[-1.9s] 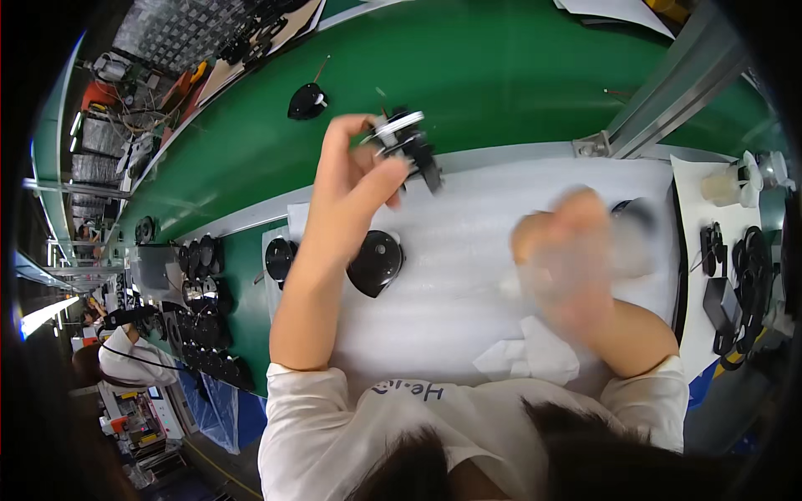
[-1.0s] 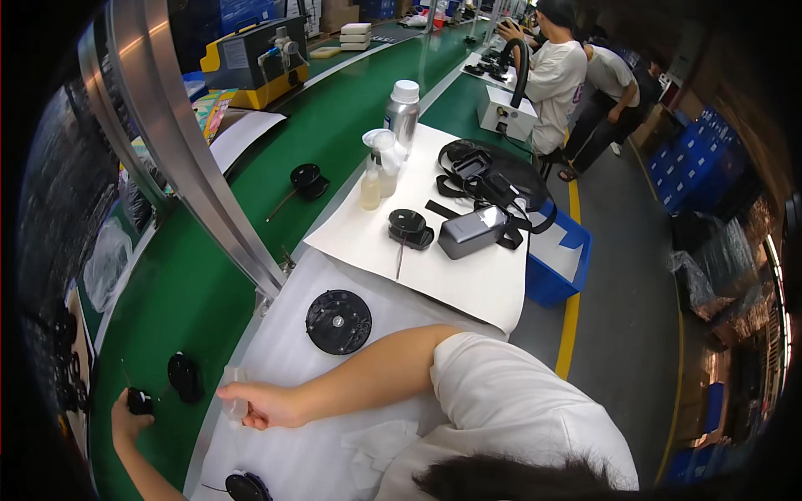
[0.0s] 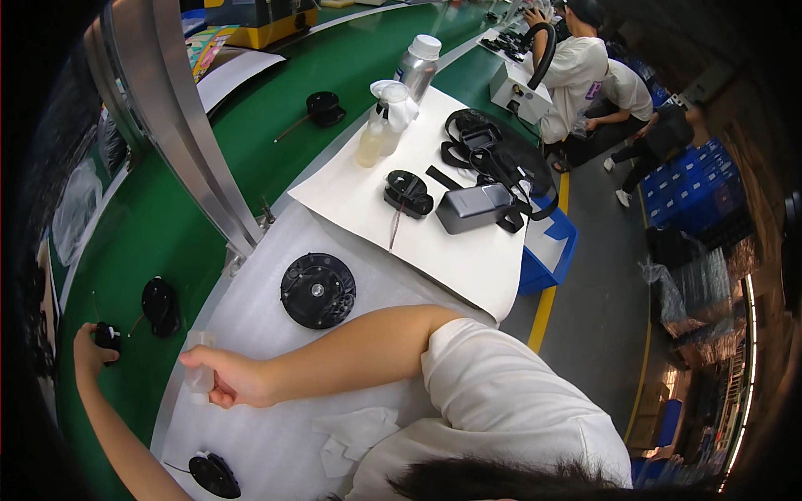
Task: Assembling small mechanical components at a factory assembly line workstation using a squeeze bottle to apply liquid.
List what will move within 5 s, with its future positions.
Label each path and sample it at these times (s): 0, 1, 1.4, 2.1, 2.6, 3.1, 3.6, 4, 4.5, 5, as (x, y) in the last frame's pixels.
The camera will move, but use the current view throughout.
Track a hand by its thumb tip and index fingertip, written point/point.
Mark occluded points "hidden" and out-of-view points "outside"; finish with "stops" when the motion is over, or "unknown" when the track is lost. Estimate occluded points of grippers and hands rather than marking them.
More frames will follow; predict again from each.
translucent squeeze bottle: (199, 363) (190, 376) (261, 416) (270, 494) (281, 494) (292, 499) (297, 495) (298, 490) (289, 486) (212, 338)
black gear assembly with wire: (107, 339) (91, 433) (163, 443) (192, 466) (196, 458) (183, 466) (190, 461) (172, 476) (154, 477) (127, 369)
left hand: (109, 361)/(92, 329) (97, 457)/(89, 429) (198, 437)/(144, 446) (222, 465)/(192, 450) (225, 462)/(187, 434) (244, 451)/(159, 448) (250, 457)/(173, 447) (223, 481)/(171, 448) (169, 484)/(158, 425) (130, 344)/(118, 376)
right hand: (185, 353)/(199, 386) (173, 379)/(190, 397) (271, 464)/(213, 413) outside/(241, 492) outside/(257, 497) (291, 498)/outside (291, 491)/outside (293, 483)/(283, 500) outside/(273, 498) (203, 330)/(199, 339)

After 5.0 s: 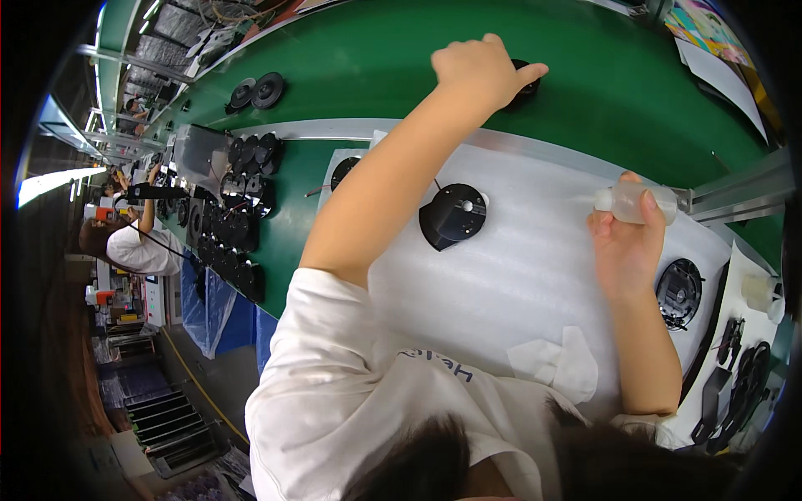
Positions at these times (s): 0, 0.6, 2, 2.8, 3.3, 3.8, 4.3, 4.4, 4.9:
translucent squeeze bottle: (637, 203) (664, 224) (594, 371) (585, 369) (580, 375) (633, 312) (616, 217) (622, 217) (630, 225)
black gear assembly with wire: (520, 81) (683, 149) stops
black gear assembly with wire: (452, 215) (491, 179) (519, 241) (513, 247) (508, 231) (506, 159) (526, 80) (687, 142) (687, 142)
black gear assembly with wire: (345, 173) (345, 173) (345, 173) (345, 173) (345, 173) (345, 173) (345, 173) (345, 173) (360, 166)
left hand: (543, 80)/(486, 67) (486, 223)/(475, 157) (507, 254)/(525, 244) (513, 289)/(505, 205) (508, 271)/(510, 211) (507, 198)/(507, 140) (534, 96)/(500, 56) (512, 127)/(480, 76) (380, 169)/(336, 158)
right hand: (648, 195)/(622, 182) (681, 222)/(655, 192) (565, 352)/(604, 356) (552, 360)/(590, 365) (564, 351)/(581, 371) (598, 352)/(635, 286) (621, 214)/(600, 195) (626, 215)/(604, 194) (638, 225)/(615, 197)

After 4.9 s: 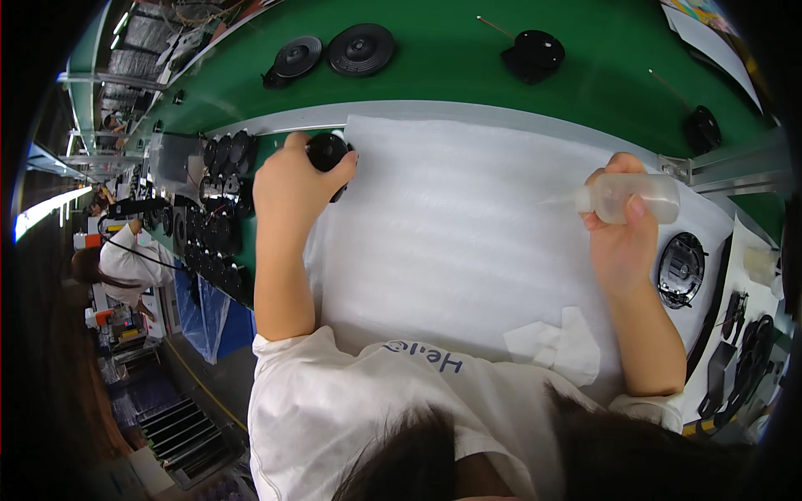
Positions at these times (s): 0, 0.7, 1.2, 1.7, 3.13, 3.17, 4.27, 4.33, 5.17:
translucent squeeze bottle: (629, 199) (622, 359) (611, 356) (590, 371) (618, 251) (616, 233) (568, 155) (573, 158) (589, 140)
black gear assembly with wire: (328, 157) (522, 221) (523, 223) (512, 212) (364, 20) (339, 30) (481, 89) stops
left hand: (353, 156)/(307, 150) (493, 256)/(512, 251) (496, 262)/(515, 255) (501, 259)/(500, 195) (339, 35)/(312, 30) (327, 38)/(297, 38) (181, 119)/(189, 118) (183, 131)/(190, 129) (160, 165)/(161, 155)
right hand: (639, 201)/(610, 168) (562, 385)/(645, 345) (563, 364)/(627, 341) (552, 377)/(605, 370) (581, 289)/(606, 240) (584, 262)/(598, 213) (568, 139)/(543, 146) (573, 141)/(547, 149) (591, 125)/(569, 126)

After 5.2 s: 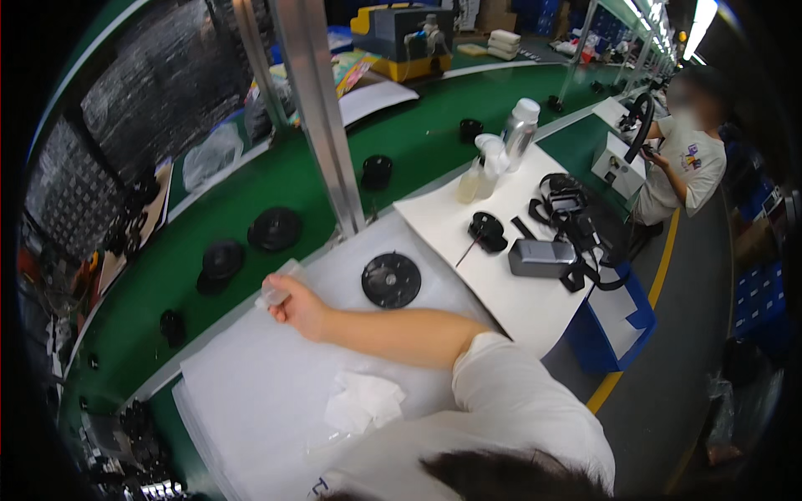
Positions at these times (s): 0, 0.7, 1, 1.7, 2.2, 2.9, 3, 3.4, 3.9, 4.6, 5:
translucent squeeze bottle: (281, 284) (269, 276) (270, 272) (271, 281) (302, 262) (306, 265) (305, 265) (305, 266) (308, 266) (306, 269) (301, 266)
black gear assembly with wire: hidden hidden hidden hidden hidden hidden hidden hidden (166, 446) (165, 444) (162, 376)
left hand: (99, 432)/(95, 426) (110, 287)/(102, 278) unknown
right hand: (270, 278)/(267, 287) (263, 264)/(258, 283) (262, 260)/(256, 277) (277, 265)/(268, 275) (301, 243)/(291, 257) (305, 247)/(294, 260) (305, 247)/(294, 260) (305, 249)/(293, 262) (306, 250)/(295, 262) (307, 252)/(293, 264) (300, 254)/(289, 258)

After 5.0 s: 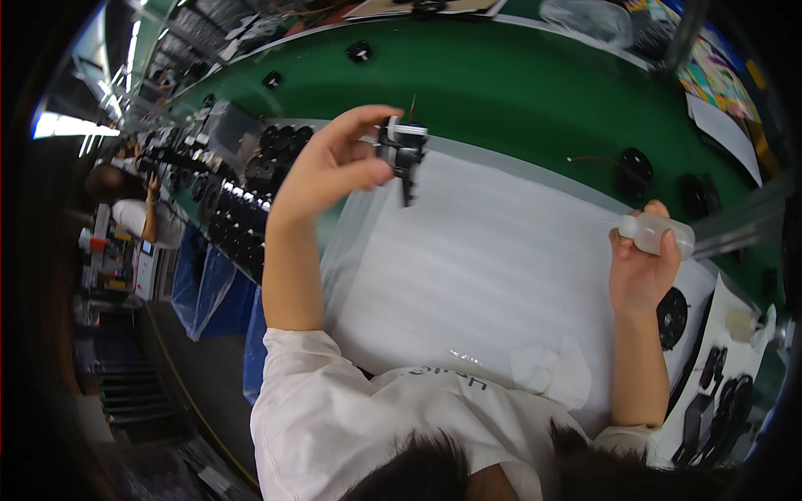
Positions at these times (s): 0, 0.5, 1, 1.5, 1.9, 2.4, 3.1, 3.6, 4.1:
translucent squeeze bottle: (657, 235) (622, 355) (616, 354) (611, 359) (600, 367) (592, 366) (591, 357) (588, 356) (617, 230)
black gear assembly with wire: (401, 150) (547, 252) (543, 264) (546, 257) (547, 242) (546, 237) (543, 225) (542, 216) (531, 103)
left hand: (390, 167)/(396, 120) (527, 279)/(533, 297) (522, 287)/(534, 312) (524, 284)/(534, 303) (522, 280)/(535, 245) (532, 274)/(540, 229) (527, 276)/(522, 193) (517, 230)/(519, 196) (538, 118)/(512, 84)
right hand: (674, 233)/(648, 210) (571, 377)/(638, 332) (568, 372)/(630, 336) (574, 371)/(627, 343) (565, 365)/(609, 358) (561, 361)/(603, 361) (574, 345)/(598, 344) (555, 355)/(599, 347) (636, 223)/(611, 219)

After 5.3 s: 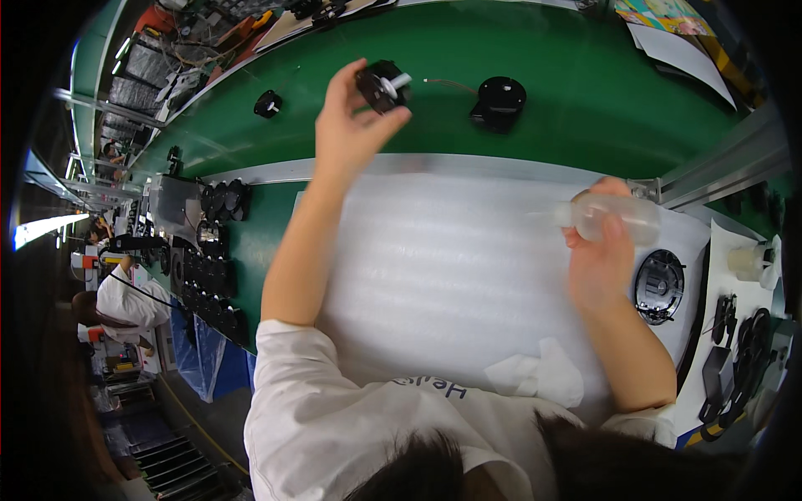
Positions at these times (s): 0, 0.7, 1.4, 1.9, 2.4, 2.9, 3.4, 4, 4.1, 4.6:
translucent squeeze bottle: (609, 219) (591, 364) (580, 376) (574, 381) (566, 373) (564, 370) (583, 227) (590, 199) stops
black gear assembly with wire: (382, 86) (498, 251) (490, 241) (481, 229) (479, 233) (471, 221) (456, 91) (478, 107) stops
black gear assembly with wire: (267, 104) (267, 104) (267, 104) (267, 104) (267, 104) (267, 104) (267, 104) (267, 104) (376, 72) (374, 80)
left hand: (410, 117)/(369, 67) (482, 280)/(493, 287) (480, 276)/(487, 246) (493, 299)/(469, 189) (489, 299)/(471, 193) (449, 235)/(484, 202) (488, 113)/(440, 92) (401, 75)/(390, 48) (394, 81)/(392, 53) (402, 97)/(380, 68)
right hand: (615, 209)/(594, 189) (538, 395)/(606, 346) (535, 372)/(589, 366) (532, 384)/(583, 380) (541, 360)/(572, 370) (532, 363)/(569, 364) (597, 227)/(570, 200) (610, 184)/(579, 180) (609, 185)/(578, 179) (608, 192)/(577, 183)

